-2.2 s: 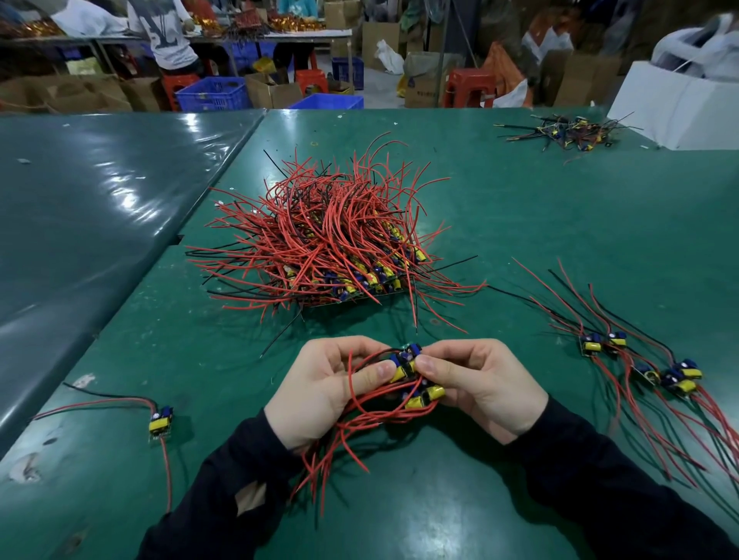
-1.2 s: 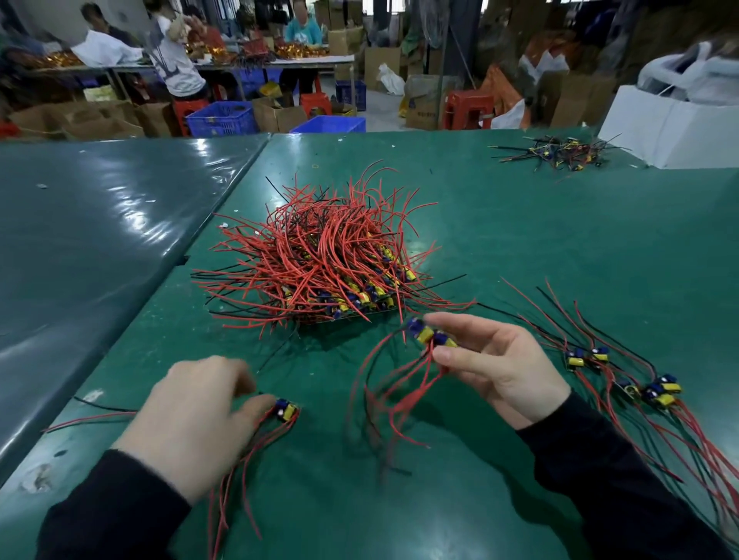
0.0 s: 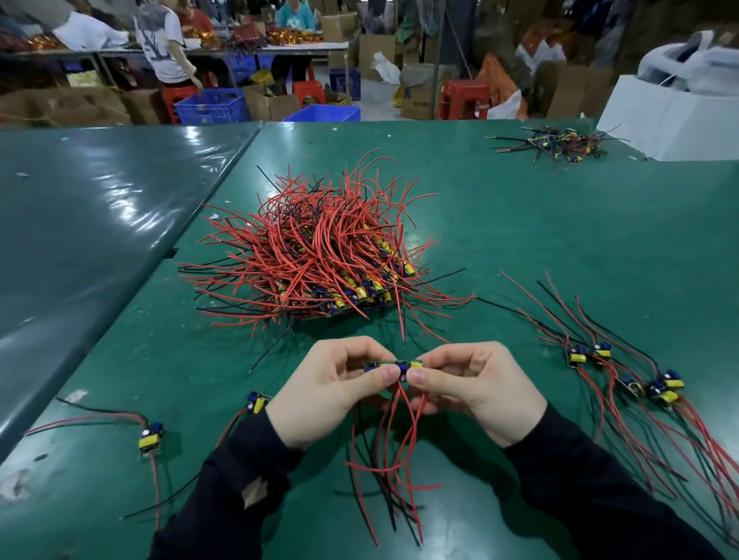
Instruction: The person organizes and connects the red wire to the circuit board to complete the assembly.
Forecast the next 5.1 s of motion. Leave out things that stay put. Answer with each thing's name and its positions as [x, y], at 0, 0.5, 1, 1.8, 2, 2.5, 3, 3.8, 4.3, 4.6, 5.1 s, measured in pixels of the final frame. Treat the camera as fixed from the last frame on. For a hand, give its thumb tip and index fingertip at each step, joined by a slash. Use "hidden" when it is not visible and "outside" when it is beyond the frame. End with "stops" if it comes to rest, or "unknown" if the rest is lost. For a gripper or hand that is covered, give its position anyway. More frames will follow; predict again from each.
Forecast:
small yellow-blue circuit board with wires: [410, 367] [413, 366] [409, 370] [408, 366] [407, 374] [419, 353] [408, 364] [401, 373] [400, 368] [408, 366] [431, 337]
small yellow-blue circuit board with wires: [379, 367] [367, 368] [365, 368] [380, 373] [374, 374] [341, 366] [345, 379] stops
left hand: [399, 371]/[401, 373] [405, 354]/[385, 389] [402, 351]/[383, 390] [379, 331]/[381, 373] [384, 327]/[395, 381] [355, 338]/[329, 375] [412, 369]/[408, 360] [404, 391]/[409, 367] [398, 387]/[410, 366] [394, 403]/[392, 345] [381, 338]/[368, 309]
right hand: [412, 388]/[409, 383] [415, 384]/[403, 384] [413, 385]/[402, 384] [406, 381]/[411, 371] [399, 393]/[399, 378] [420, 389]/[406, 355] [410, 398]/[397, 366] [431, 352]/[410, 374] [411, 371]/[394, 351] [419, 352]/[414, 350] [433, 343]/[429, 338]

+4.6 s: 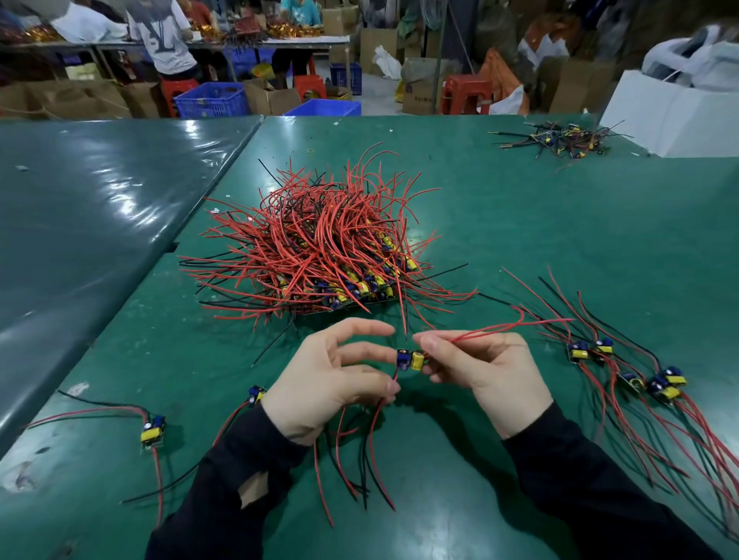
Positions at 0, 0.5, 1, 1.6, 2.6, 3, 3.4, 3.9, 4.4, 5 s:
small yellow-blue circuit board with wires: [411, 360] [434, 330] [420, 343] [403, 358] [395, 369] [389, 376] [414, 390] [410, 402] [411, 391] [426, 388]
left hand: [396, 397]/[395, 339] [384, 331]/[371, 302] [410, 345]/[416, 340] [403, 335]/[402, 330] [375, 331]/[388, 338] [365, 325]/[374, 324] [394, 333]/[404, 330] [372, 325]/[379, 321] [317, 296]/[334, 302] [428, 364]/[449, 353]
right hand: [422, 345]/[417, 344] [436, 337]/[432, 332] [415, 355]/[423, 346] [385, 382]/[409, 362] [393, 391]/[398, 375] [377, 403]/[394, 385] [414, 356]/[400, 356] [391, 380]/[391, 395] [390, 382]/[393, 394] [408, 357]/[402, 374]

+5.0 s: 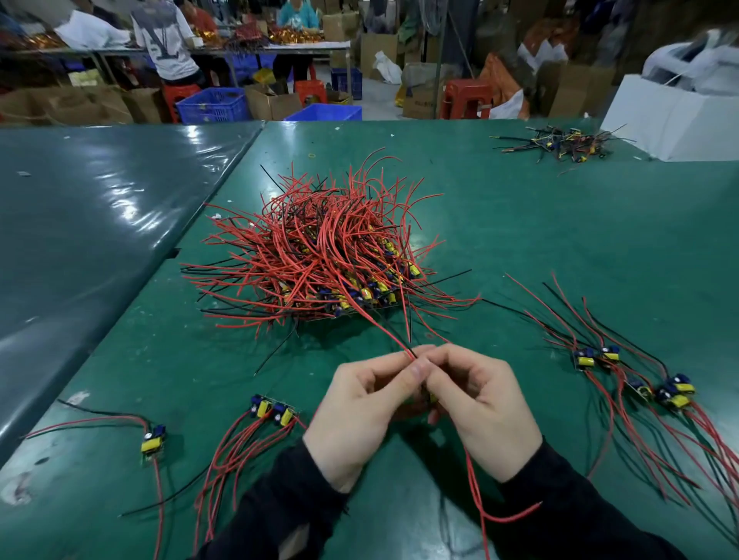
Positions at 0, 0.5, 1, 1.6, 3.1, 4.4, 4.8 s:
small yellow-blue circuit board with wires: [430, 395] [428, 387] [426, 389] [420, 398] [417, 383] [440, 356] [448, 361]
left hand: [432, 371]/[453, 359] [361, 321]/[395, 329] [311, 293]/[318, 321] [290, 294]/[271, 336] [415, 367]/[415, 374] [458, 404]/[452, 406] [441, 390]/[457, 397]
right hand: [412, 364]/[405, 381] [400, 377]/[406, 392] [396, 381]/[401, 392] [390, 393]/[396, 406] [406, 372]/[398, 379] [442, 336]/[432, 336] [446, 332]/[434, 342]

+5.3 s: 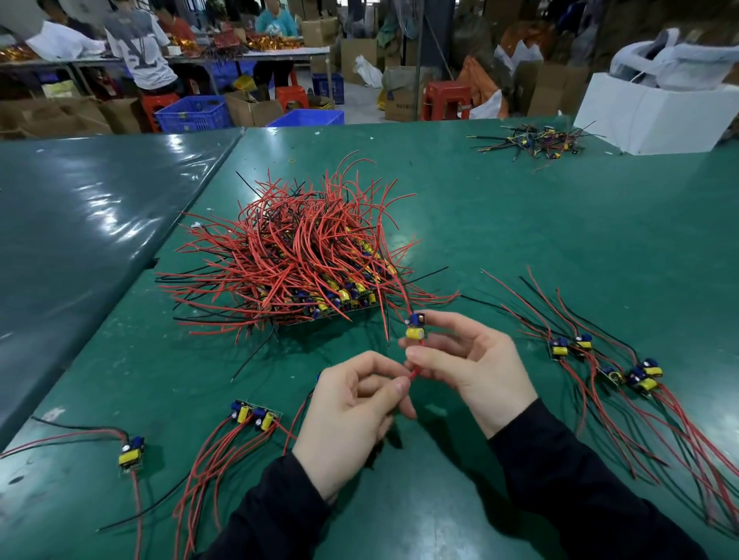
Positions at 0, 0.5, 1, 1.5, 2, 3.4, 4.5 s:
small yellow-blue circuit board with wires: [416, 327] [463, 306] [465, 305] [460, 306] [423, 335] [406, 365] [431, 320]
left hand: [405, 377]/[408, 382] [399, 361]/[399, 409] [363, 343]/[377, 394] [393, 413]/[381, 454] [423, 408]/[410, 377] [410, 388]/[422, 402] [405, 382]/[418, 400]
right hand: [405, 354]/[411, 322] [439, 319]/[460, 297] [444, 316]/[466, 295] [439, 320]/[459, 298] [408, 352]/[421, 327] [401, 359]/[396, 342] [418, 338]/[416, 348]

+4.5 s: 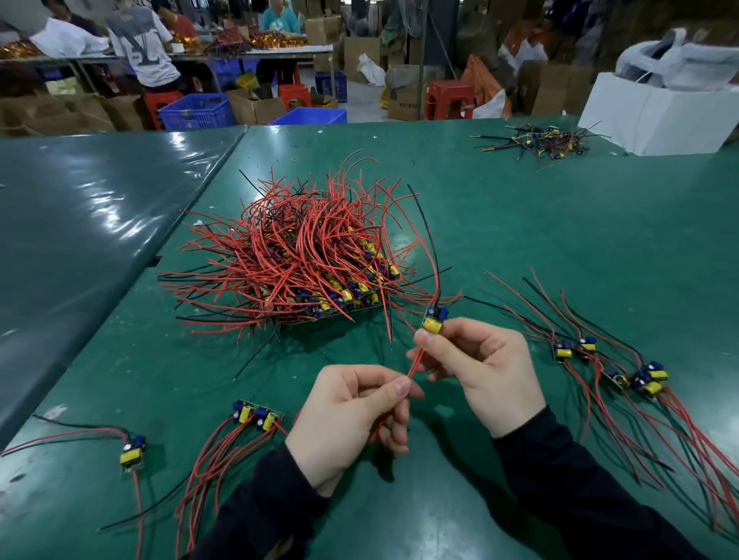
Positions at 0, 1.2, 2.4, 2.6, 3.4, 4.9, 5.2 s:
small yellow-blue circuit board with wires: [434, 320] [469, 295] [490, 286] [448, 325] [418, 334] [435, 330] [439, 325]
left hand: [407, 382]/[420, 400] [421, 410]/[427, 427] [403, 398]/[418, 409] [388, 391]/[404, 403] [411, 379]/[425, 391] [390, 374]/[403, 385] [388, 375]/[400, 384]
right hand: [421, 338]/[419, 347] [449, 310]/[445, 319] [467, 294]/[466, 303] [422, 336]/[421, 347] [402, 357]/[404, 370] [410, 346]/[420, 354] [415, 336]/[423, 342]

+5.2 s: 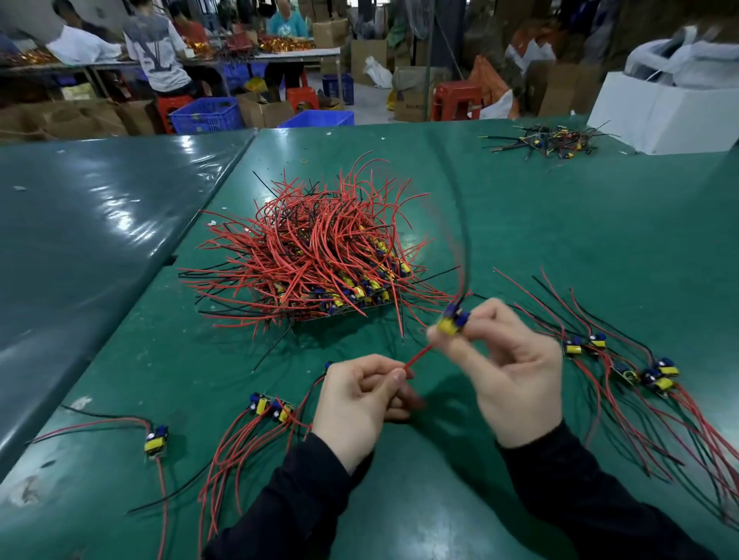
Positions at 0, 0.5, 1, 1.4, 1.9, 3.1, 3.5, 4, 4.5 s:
small yellow-blue circuit board with wires: [451, 320] [456, 328] [393, 384] [377, 377] [393, 405] [584, 334] stops
small yellow-blue circuit board with wires: [330, 368] [330, 368] [330, 368] [330, 368] [330, 368] [336, 370] [373, 364] [403, 348] [404, 338]
left hand: [401, 371]/[412, 378] [400, 377]/[415, 384] [377, 339]/[390, 338] [353, 323]/[367, 321] [337, 316]/[360, 334] [336, 351]/[341, 345] [380, 376]/[381, 353] [383, 376]/[377, 368] [379, 350]/[393, 339]
right hand: [429, 330]/[436, 336] [433, 332]/[429, 330] [384, 409]/[389, 422] [388, 416]/[384, 428] [414, 445]/[409, 457] [436, 374]/[432, 379] [376, 367]/[377, 384] [401, 357]/[404, 354] [402, 358]/[411, 350]

